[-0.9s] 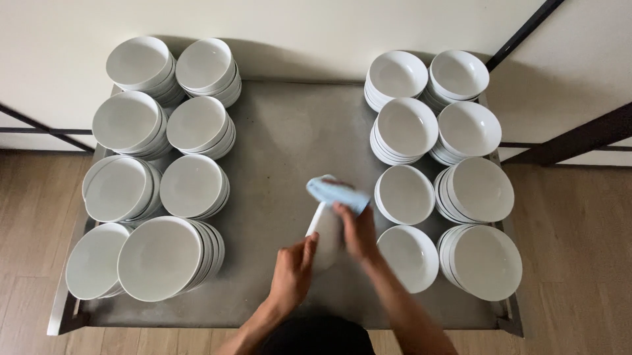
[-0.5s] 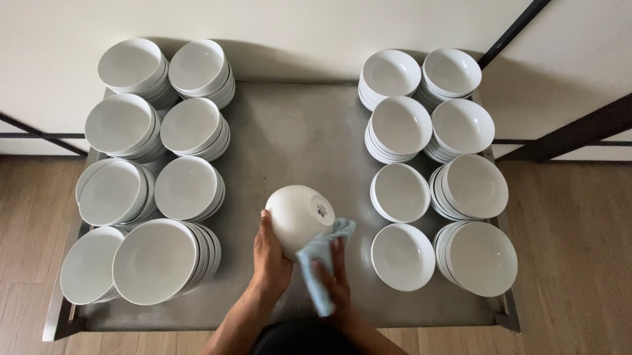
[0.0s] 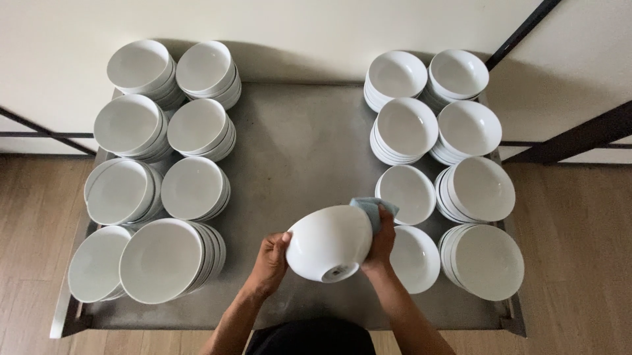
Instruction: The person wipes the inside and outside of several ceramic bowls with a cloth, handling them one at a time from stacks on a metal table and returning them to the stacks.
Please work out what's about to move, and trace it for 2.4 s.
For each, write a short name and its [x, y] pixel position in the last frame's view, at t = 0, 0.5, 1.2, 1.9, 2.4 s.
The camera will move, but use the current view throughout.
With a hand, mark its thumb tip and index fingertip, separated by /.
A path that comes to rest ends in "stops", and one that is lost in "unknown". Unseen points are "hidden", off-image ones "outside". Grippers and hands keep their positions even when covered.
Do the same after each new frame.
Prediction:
white ceramic bowl: [329, 244] [320, 231] [329, 251] [313, 244] [313, 241]
light blue cloth: [373, 211] [339, 275] [333, 231] [343, 238] [326, 247]
left hand: [288, 231]/[288, 257] [264, 217]/[322, 214] [295, 239]/[328, 242] [279, 228]/[317, 227] [289, 225]/[309, 221]
right hand: [381, 208]/[370, 208] [334, 295]/[332, 256] [314, 236]/[325, 238] [350, 257]/[329, 238] [328, 264]/[318, 242]

